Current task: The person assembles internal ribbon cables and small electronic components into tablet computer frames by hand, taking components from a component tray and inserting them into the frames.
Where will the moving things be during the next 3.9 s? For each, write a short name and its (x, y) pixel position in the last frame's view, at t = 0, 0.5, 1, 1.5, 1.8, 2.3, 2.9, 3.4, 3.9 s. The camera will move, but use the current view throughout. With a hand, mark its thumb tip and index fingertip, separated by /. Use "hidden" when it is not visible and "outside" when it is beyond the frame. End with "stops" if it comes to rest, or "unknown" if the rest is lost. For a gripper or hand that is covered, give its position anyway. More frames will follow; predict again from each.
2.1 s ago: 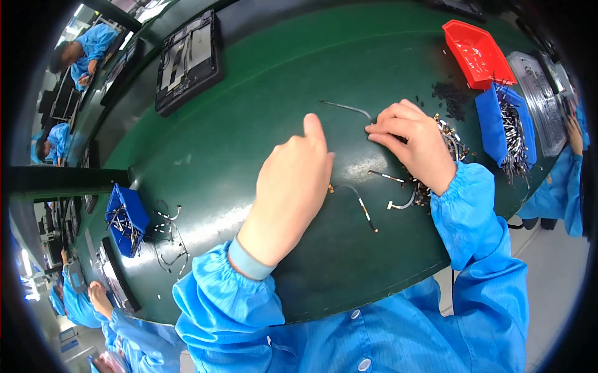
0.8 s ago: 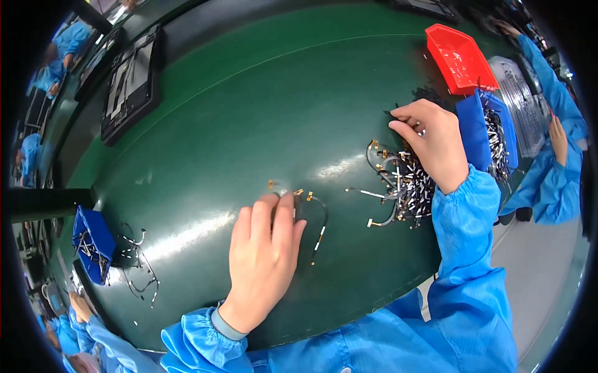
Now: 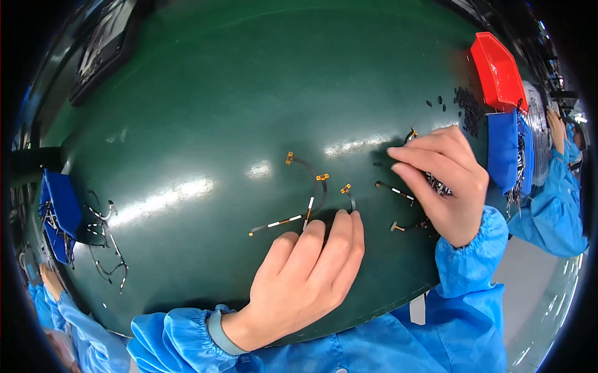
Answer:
black ribbon cable with orange connector: (299, 217) (299, 217) (299, 217) (302, 216) (292, 220) (301, 216) (318, 193) (323, 191) (323, 191)
black ribbon cable with orange connector: (314, 185) (314, 185) (314, 185) (314, 185) (314, 185) (314, 185) (314, 185) (302, 183) (311, 174)
small black rubber cap: (372, 162) (346, 190) stops
small black rubber cap: hidden hidden hidden (427, 98) (324, 178) stops
small black rubber cap: hidden hidden hidden hidden hidden hidden (433, 100) (423, 101) (403, 134)
left hand: (334, 248)/(344, 221) (368, 260)/(352, 224) (365, 261)/(353, 226) (361, 263)/(342, 221) (359, 258)/(333, 215) (363, 256)/(336, 219) (347, 258)/(323, 216) (338, 248)/(309, 209) (342, 244)/(313, 198)
right hand: (402, 167)/(401, 151) (375, 195)/(365, 175) (378, 207)/(367, 190) (436, 108)/(439, 103) (352, 179)/(348, 165) (363, 194)/(341, 169) (441, 106)/(442, 97) (433, 111)/(434, 101) (409, 136)/(417, 129)

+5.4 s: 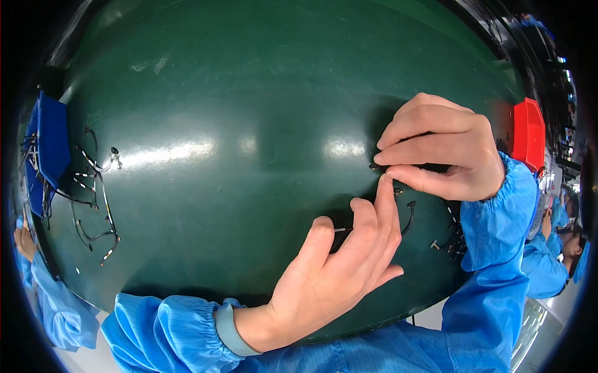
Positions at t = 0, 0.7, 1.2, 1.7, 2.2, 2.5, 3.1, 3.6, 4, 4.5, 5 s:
black ribbon cable with orange connector: (409, 224) (409, 224) (397, 236) (385, 247) (427, 314) (461, 332) (476, 323) (472, 325) (479, 332) hidden outside
left hand: (383, 257)/(372, 205) (381, 256)/(371, 205) (375, 253)/(371, 197) (371, 246)/(393, 187) (155, 191)/(127, 136) (384, 340)/(405, 294) (437, 334)/(458, 304) (439, 323)/(463, 292) (454, 324)/(466, 307) unknown
right hand: (398, 168)/(387, 155) (403, 170)/(382, 152) (422, 184)/(400, 159) (408, 217)/(413, 202) (445, 263)/(446, 255) (487, 289)/(488, 282) (454, 322)/(474, 311) (463, 310)/(482, 296) (466, 318)/(486, 313) (519, 125)/(524, 122) outside

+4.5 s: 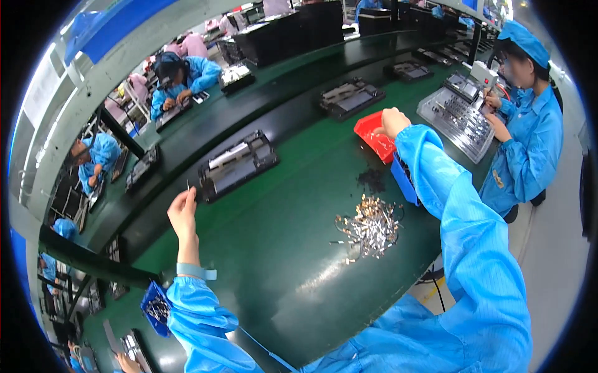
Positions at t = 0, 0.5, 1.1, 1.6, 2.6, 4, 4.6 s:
black ribbon cable with orange connector: (189, 186) (203, 225) (234, 289) (298, 307) (280, 291) (274, 282) (260, 293)
black tablet frame with silver panel: (238, 166) (235, 160) (277, 247) (282, 278) stops
left hand: (194, 191)/(198, 191) (215, 182)/(215, 181) (227, 299)/(234, 301) (298, 325)/(300, 320) (271, 317)/(267, 306) (289, 303)/(278, 301) (291, 334)/(261, 312)
right hand: (385, 132)/(386, 124) (271, 153)/(269, 139) (275, 199)/(250, 180) (299, 302)/(280, 299) (274, 292)/(266, 278) (269, 273)/(261, 257) (331, 293)/(320, 261)

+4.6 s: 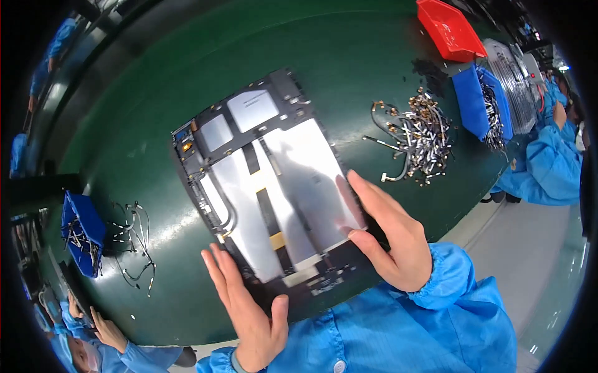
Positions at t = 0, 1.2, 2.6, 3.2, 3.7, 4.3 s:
black ribbon cable with orange connector: hidden hidden (294, 159) (272, 178) (285, 178) (289, 176)
black tablet frame with silver panel: (271, 191) (157, 16) (137, 45) stops
small black rubber cap: hidden hidden hidden (391, 85) (298, 158) (312, 160)
left hand: (273, 284)/(226, 245) (146, 52)/(133, 22) (288, 202)/(299, 168) (275, 211)/(277, 182) (291, 215)/(283, 184) (300, 221)/(285, 184)
right hand: (353, 230)/(356, 172) (400, 122)/(401, 104) (411, 80)/(413, 76) (401, 88)/(399, 80) (328, 157)/(310, 148) (325, 164)/(313, 148)

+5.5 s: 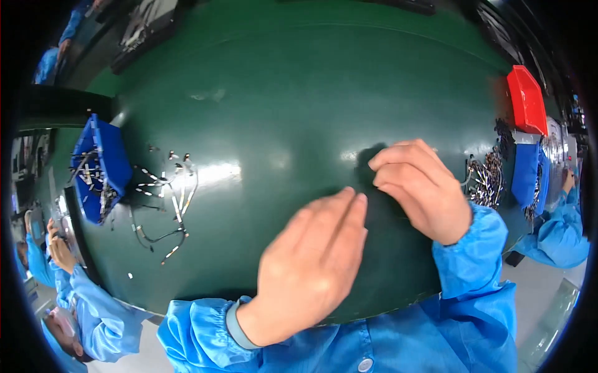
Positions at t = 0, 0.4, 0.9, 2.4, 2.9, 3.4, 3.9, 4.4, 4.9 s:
black ribbon cable with orange connector: hidden (431, 261) (454, 272) hidden (262, 207) (346, 278) (337, 225) (337, 217) (331, 214)
black tablet frame with silver panel: outside outside outside outside (346, 168) (360, 203) stops
left hand: (355, 233)/(366, 202) (404, 299)/(420, 263) (446, 301)/(463, 267) (225, 1)/outside (242, 321)/(257, 302) (336, 316)/(323, 288) (306, 295)/(286, 263) (289, 267)/(299, 247) (318, 283)/(314, 273)
right hand: (389, 185)/(388, 172) (457, 230)/(465, 217) (472, 274)/(487, 267) outside (397, 74)/(362, 33) (358, 280)/(341, 272) (337, 224)/(326, 217) (346, 231)/(332, 188) (393, 182)/(378, 157)

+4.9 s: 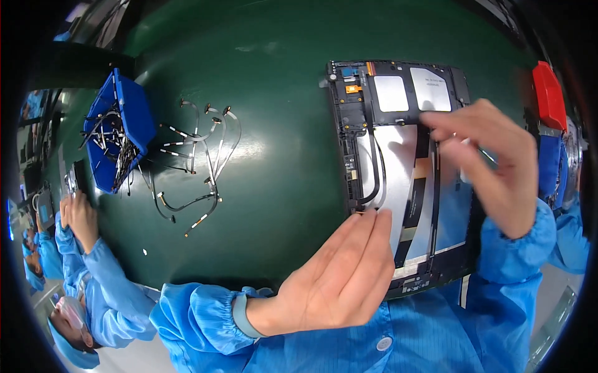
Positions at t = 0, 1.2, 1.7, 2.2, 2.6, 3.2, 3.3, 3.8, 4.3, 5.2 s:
black ribbon cable with orange connector: hidden hidden hidden hidden hidden (520, 166) (504, 166) (495, 192) (481, 222) (459, 214)
black tablet frame with silver panel: (406, 173) (406, 173) (406, 173) outside outside hidden hidden hidden hidden hidden
black tablet frame with silver panel: (506, 16) (506, 16) (506, 16) (506, 16) (506, 16) outside outside outside (382, 116) (375, 156)
left hand: (373, 249)/(370, 238) (389, 236)/(374, 228) (369, 265)/(361, 227) (326, 227)/(337, 187) (487, 349)/(514, 330) outside outside outside (331, 216)/(322, 190) (457, 252)/(469, 230)
right hand: (452, 143)/(437, 119) (396, 163)/(391, 145) (466, 188)/(477, 144) outside outside (520, 182)/(523, 170) (509, 184)/(513, 170) (461, 220)/(472, 203) (485, 217)/(486, 215) (516, 141)/(519, 139)

